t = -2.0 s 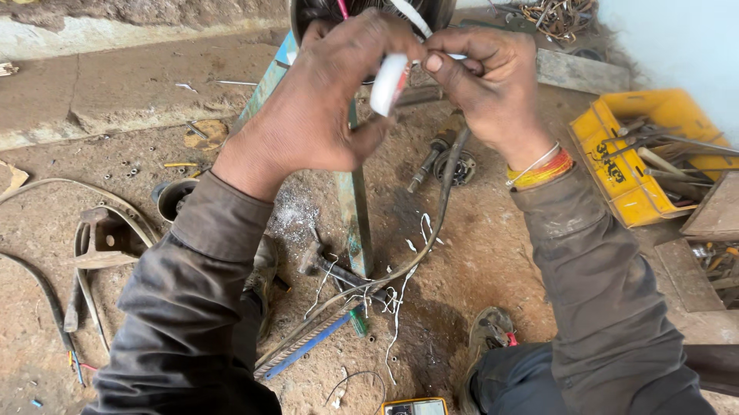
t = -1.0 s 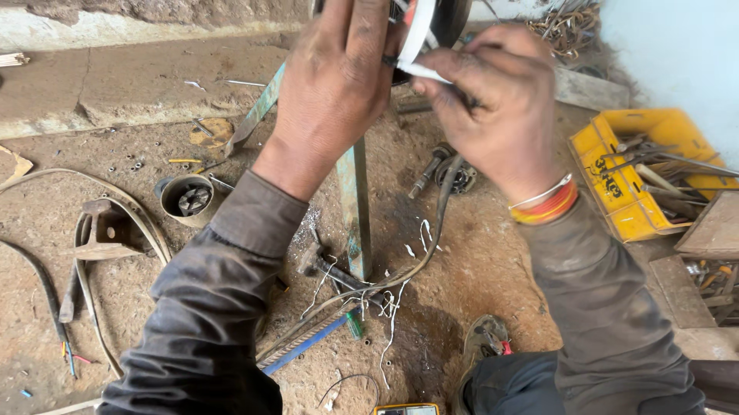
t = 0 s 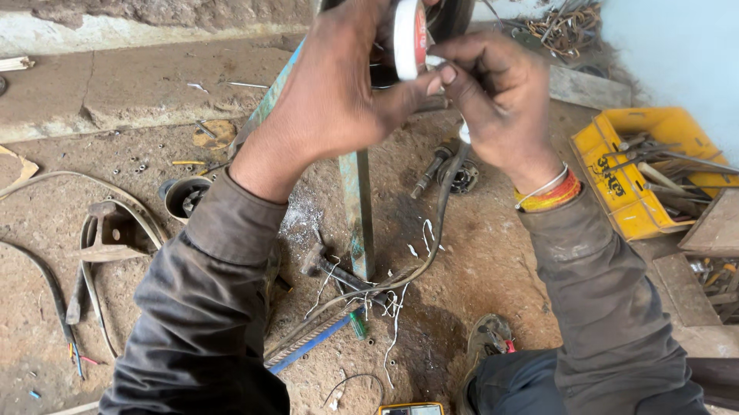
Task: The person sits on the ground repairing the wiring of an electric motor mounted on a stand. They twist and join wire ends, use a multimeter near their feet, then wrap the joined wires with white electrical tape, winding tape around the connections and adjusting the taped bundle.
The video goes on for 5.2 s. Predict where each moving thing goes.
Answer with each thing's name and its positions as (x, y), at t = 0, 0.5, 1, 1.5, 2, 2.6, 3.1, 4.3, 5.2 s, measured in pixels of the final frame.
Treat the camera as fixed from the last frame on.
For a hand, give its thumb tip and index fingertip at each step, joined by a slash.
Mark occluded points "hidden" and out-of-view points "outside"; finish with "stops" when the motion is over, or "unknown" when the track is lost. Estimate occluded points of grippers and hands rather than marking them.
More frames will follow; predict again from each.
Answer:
roll of white electrical tape: (410, 39) (403, 43) (414, 41) (403, 49) (414, 38) (422, 14) (396, 43) (395, 56) (401, 37)
grey cable with white-taped wire ends: (465, 134) (455, 163) (463, 149) (460, 161) (461, 160) (462, 136) (474, 127) (466, 130) (456, 131)
left hand: (431, 90)/(422, 1) (404, 82)/outside (433, 98)/(425, 13) (390, 86)/outside (427, 101)/outside (390, 42)/outside (425, 94)/outside (429, 107)/(426, 10) (420, 91)/outside
right hand: (441, 69)/(438, 64) (442, 68)/(432, 58) (438, 75)/(437, 67) (441, 70)/(428, 61) (437, 84)/(433, 76) (435, 66)/(431, 57) (443, 58)/(433, 44) (437, 59)/(428, 51) (440, 62)/(435, 63)

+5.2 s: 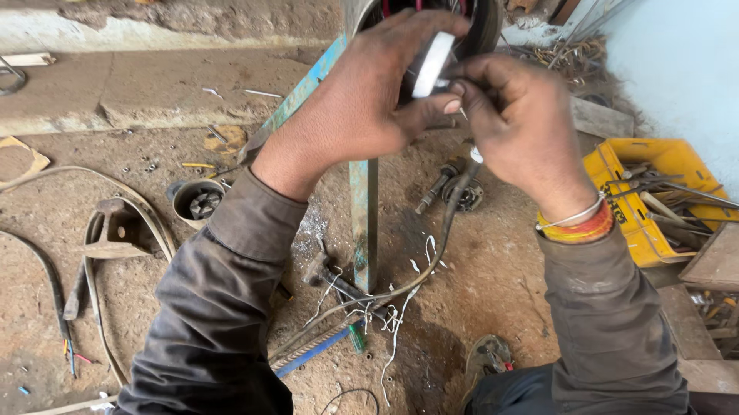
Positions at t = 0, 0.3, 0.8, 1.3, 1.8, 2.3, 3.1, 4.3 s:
roll of white electrical tape: (433, 65) (418, 76) (441, 33) (446, 38) (433, 76) (446, 15) hidden (444, 72)
grey cable with white-taped wire ends: (476, 154) (475, 150) (474, 192) (486, 155) (478, 160) (473, 158) (471, 161) (482, 158)
left hand: (447, 115)/(454, 29) (444, 132)/(441, 52) (437, 77)/outside (461, 97)/(457, 10) (444, 111)/(453, 33) (430, 55)/outside (446, 82)/(442, 64) (446, 114)/(448, 41)
right hand: (465, 88)/(459, 89) (452, 87)/(445, 74) (459, 87)/(459, 78) (468, 79)/(468, 70) (468, 75)/(456, 73) (464, 77)/(458, 75) (459, 80)/(451, 72) (471, 68)/(469, 57)

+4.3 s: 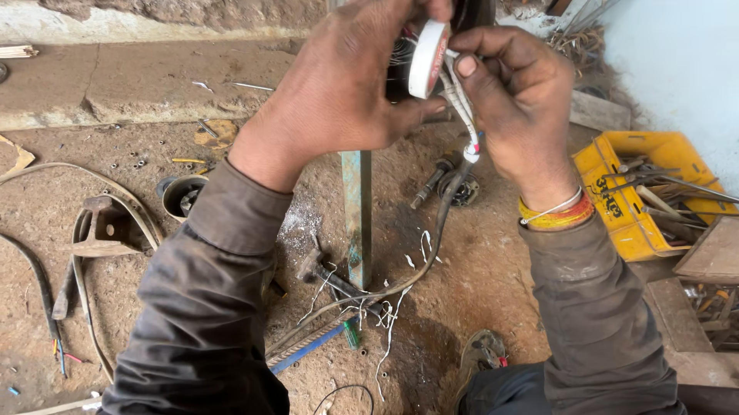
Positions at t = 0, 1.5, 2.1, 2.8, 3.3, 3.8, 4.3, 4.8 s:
roll of white electrical tape: (428, 59) (424, 2) (421, 34) (418, 68) (408, 50) (436, 18) (428, 41) outside
grey cable with white-taped wire ends: (471, 152) (462, 151) (455, 146) (462, 155) (456, 157) (463, 158) (464, 154) (446, 149)
left hand: (432, 105)/(431, 25) (418, 44)/outside (419, 87)/(456, 41) (409, 74)/(424, 28) (417, 88)/(429, 27) (436, 69)/(429, 6) (423, 82)/(420, 3) (417, 24)/(415, 2)
right hand: (459, 56)/(456, 44) (449, 49)/(437, 39) (447, 74)/(445, 63) (467, 45)/(451, 37) (430, 66)/(426, 53) (461, 54)/(457, 60) (459, 51)/(450, 46) (433, 30)/(447, 27)

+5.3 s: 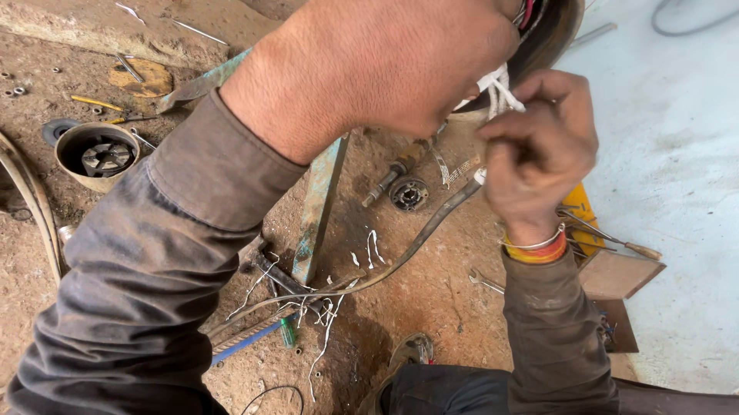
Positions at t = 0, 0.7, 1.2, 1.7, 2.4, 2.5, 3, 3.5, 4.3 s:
roll of white electrical tape: (468, 95) (481, 117) (514, 49) (462, 129) (478, 109) (486, 98) (471, 137) (572, 69) (439, 136)
grey cable with white-taped wire ends: (480, 176) (470, 196) (481, 185) (467, 200) (465, 203) (482, 183) (468, 207) (497, 186) (460, 222)
left hand: (450, 83)/(464, 62) (461, 96)/(478, 63) (470, 84)/(472, 53) (462, 100)/(469, 71) (458, 121)/(471, 84) (463, 123)/(474, 77) (470, 104)/(472, 85) (488, 110)/(501, 79) (478, 108)/(474, 97)
right hand: (498, 113)/(490, 111) (494, 129)/(480, 129) (527, 113)/(525, 94) (474, 134)/(475, 132) (478, 152)/(476, 152) (500, 142)/(495, 133) (480, 149)/(479, 135) (517, 113)/(526, 90) (458, 161)/(456, 143)

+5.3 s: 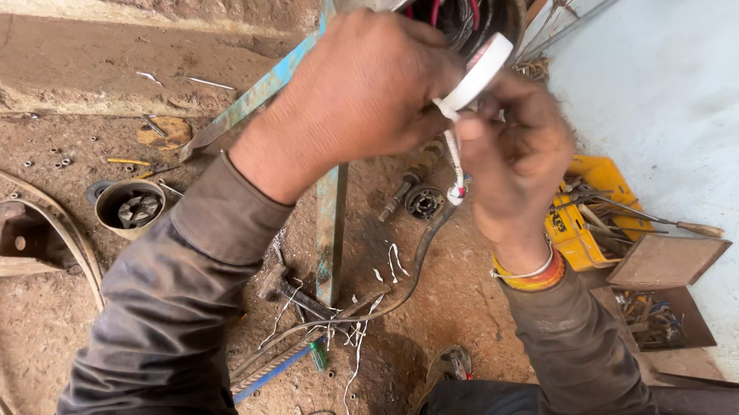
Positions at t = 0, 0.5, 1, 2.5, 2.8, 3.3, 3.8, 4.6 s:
roll of white electrical tape: (477, 73) (454, 99) (428, 144) (457, 130) (523, 113) (423, 175) (427, 200) (488, 111)
grey cable with white-taped wire ends: (456, 194) (460, 192) (434, 223) (475, 197) (470, 219) (449, 215) (438, 237) (466, 212)
left hand: (444, 121)/(449, 93) (433, 136)/(428, 111) (417, 159)/(418, 124) (436, 163)/(440, 133) (462, 147)/(479, 112) (416, 185)/(425, 156) (434, 171)/(435, 155) (437, 180)/(454, 129)
right hand: (469, 134)/(480, 112) (489, 140)/(491, 123) (446, 195)/(441, 183) (478, 214)/(465, 213) (475, 177)/(512, 150) (456, 203)/(449, 203) (451, 182)/(451, 180) (485, 154)/(468, 136)

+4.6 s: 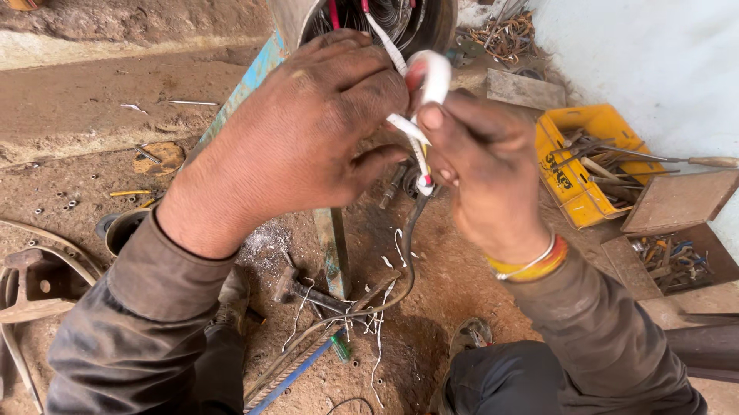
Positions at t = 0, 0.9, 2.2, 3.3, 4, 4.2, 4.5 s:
roll of white electrical tape: (428, 81) (471, 102) (436, 114) (480, 95) (432, 102) (479, 125) (449, 184)
grey cable with white-taped wire ends: (425, 184) (436, 181) (426, 182) (451, 201) (443, 209) (451, 207) (446, 227)
left hand: (392, 158)/(396, 105) (401, 150)/(410, 119) (404, 157)/(421, 108) (426, 156)/(441, 121) (414, 162)/(423, 122) (414, 171)/(426, 132) (409, 189)/(432, 136)
right hand: (433, 125)/(416, 109) (437, 157)/(437, 142) (462, 150)/(467, 121) (445, 148)/(445, 116) (425, 154)/(424, 122) (442, 164)/(460, 138) (429, 189)/(451, 196)

